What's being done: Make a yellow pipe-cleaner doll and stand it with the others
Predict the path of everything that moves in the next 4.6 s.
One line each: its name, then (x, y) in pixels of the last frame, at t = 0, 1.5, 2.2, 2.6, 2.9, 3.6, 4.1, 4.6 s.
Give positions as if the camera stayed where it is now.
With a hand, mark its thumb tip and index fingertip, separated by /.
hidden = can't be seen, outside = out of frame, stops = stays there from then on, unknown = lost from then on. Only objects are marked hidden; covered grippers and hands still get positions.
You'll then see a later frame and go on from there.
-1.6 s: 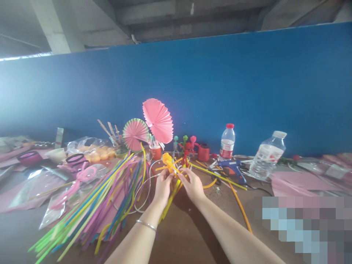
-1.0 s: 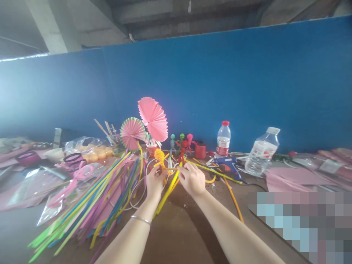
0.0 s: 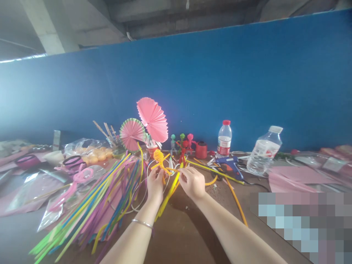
yellow pipe-cleaner doll: (161, 163) (164, 163) (170, 164) (172, 165) (172, 166) (173, 164) (173, 163) (175, 165)
left hand: (163, 169)/(163, 167) (165, 171)/(163, 165) (171, 173)/(170, 166) (171, 175)/(171, 167) (171, 175)/(172, 169) (173, 173)/(171, 169) (172, 171)/(170, 169) (174, 173)/(173, 169)
right hand: (183, 174)/(178, 171) (179, 175)/(175, 174) (180, 172)/(175, 170) (175, 174)/(173, 173) (175, 175)/(173, 173) (177, 172)/(174, 172) stops

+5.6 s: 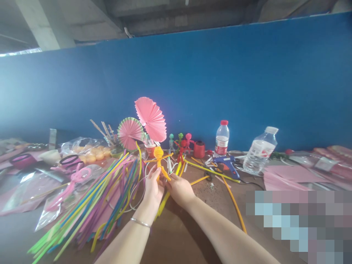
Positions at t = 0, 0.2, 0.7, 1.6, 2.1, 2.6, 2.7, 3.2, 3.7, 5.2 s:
yellow pipe-cleaner doll: (160, 161) (161, 161) (169, 163) (177, 163) (178, 165) (175, 162) (175, 162) (173, 165) (171, 164) (157, 166)
left hand: (161, 170)/(159, 165) (160, 169)/(157, 167) (165, 171)/(164, 168) (173, 175)/(171, 168) (176, 179)/(174, 171) (174, 176)/(172, 169) (174, 176)/(171, 170) (173, 174)/(172, 171) (173, 174)/(172, 170) (161, 170)/(158, 169)
right hand: (167, 183)/(165, 179) (164, 189)/(162, 185) (174, 175)/(171, 178) (177, 172)/(174, 173) (178, 172)/(176, 174) (177, 171)/(174, 171) (177, 171)/(174, 171) (177, 173)/(174, 174) (177, 173)/(174, 173) (162, 185)/(160, 188)

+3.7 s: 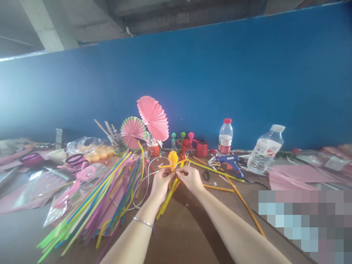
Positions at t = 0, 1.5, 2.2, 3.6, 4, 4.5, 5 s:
yellow pipe-cleaner doll: (173, 163) (159, 164) (171, 164) (160, 162) (169, 165) (161, 161) (162, 162)
left hand: (175, 173)/(174, 169) (164, 169)/(161, 167) (170, 171)/(168, 168) (165, 168)/(160, 167) (165, 170)/(162, 167) (163, 167)/(158, 167) (164, 167)/(159, 168)
right hand: (179, 172)/(176, 172) (165, 184)/(162, 187) (180, 168)/(177, 170) (171, 189)/(171, 191) (179, 171)/(176, 175) (170, 193)/(169, 193) (180, 172)/(179, 176)

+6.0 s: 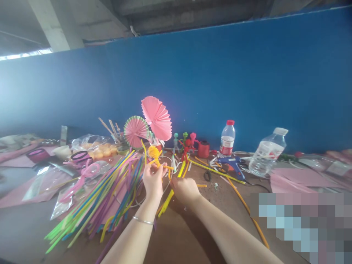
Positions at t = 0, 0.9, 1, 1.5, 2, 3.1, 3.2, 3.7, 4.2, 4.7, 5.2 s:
yellow pipe-cleaner doll: (157, 160) (155, 160) (158, 159) (160, 159) (169, 163) (170, 163) (170, 162) (171, 161) (163, 160) (165, 162) (168, 161)
left hand: (163, 166)/(157, 168) (163, 165)/(156, 167) (164, 166)/(159, 166) (166, 166)/(163, 164) (168, 169)/(167, 168) (169, 170)/(168, 168) (167, 170)/(167, 167) (172, 170)/(169, 164) (168, 168)/(164, 166) (172, 170)/(167, 166) (170, 170)/(166, 169)
right hand: (172, 183)/(174, 184) (175, 178)/(178, 181) (173, 182)/(176, 184) (182, 169)/(180, 175) (177, 177)/(176, 179) (176, 182)/(173, 181) (176, 180)/(173, 179) (184, 167)/(183, 169) (174, 180)/(172, 180) (182, 168)/(179, 170) (174, 179)/(174, 182)

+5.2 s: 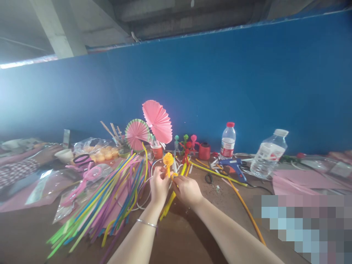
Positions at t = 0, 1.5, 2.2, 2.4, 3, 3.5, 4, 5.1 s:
yellow pipe-cleaner doll: (169, 164) (172, 165) (174, 165) (176, 167) (172, 166) stops
left hand: (171, 173)/(167, 172) (178, 176)/(171, 171) (176, 177)/(171, 174) (179, 179)/(174, 173) (171, 174)/(168, 173) (173, 172)/(166, 174) (170, 171)/(162, 174) (173, 173)/(167, 174)
right hand: (175, 182)/(175, 185) (185, 169)/(183, 174) (182, 171)/(182, 175) (181, 172)/(183, 178) (177, 180)/(177, 183) (182, 172)/(181, 175) (179, 176)/(176, 175) (178, 173)/(181, 167)

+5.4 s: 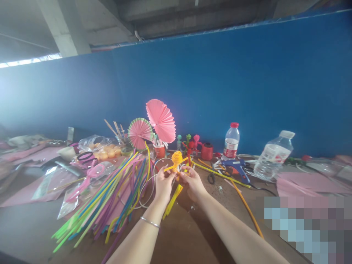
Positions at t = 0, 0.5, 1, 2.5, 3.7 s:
right hand: (181, 173)/(183, 168) (183, 174)/(182, 171) (181, 173)/(180, 172) (177, 176)/(177, 178) (182, 177)/(179, 176)

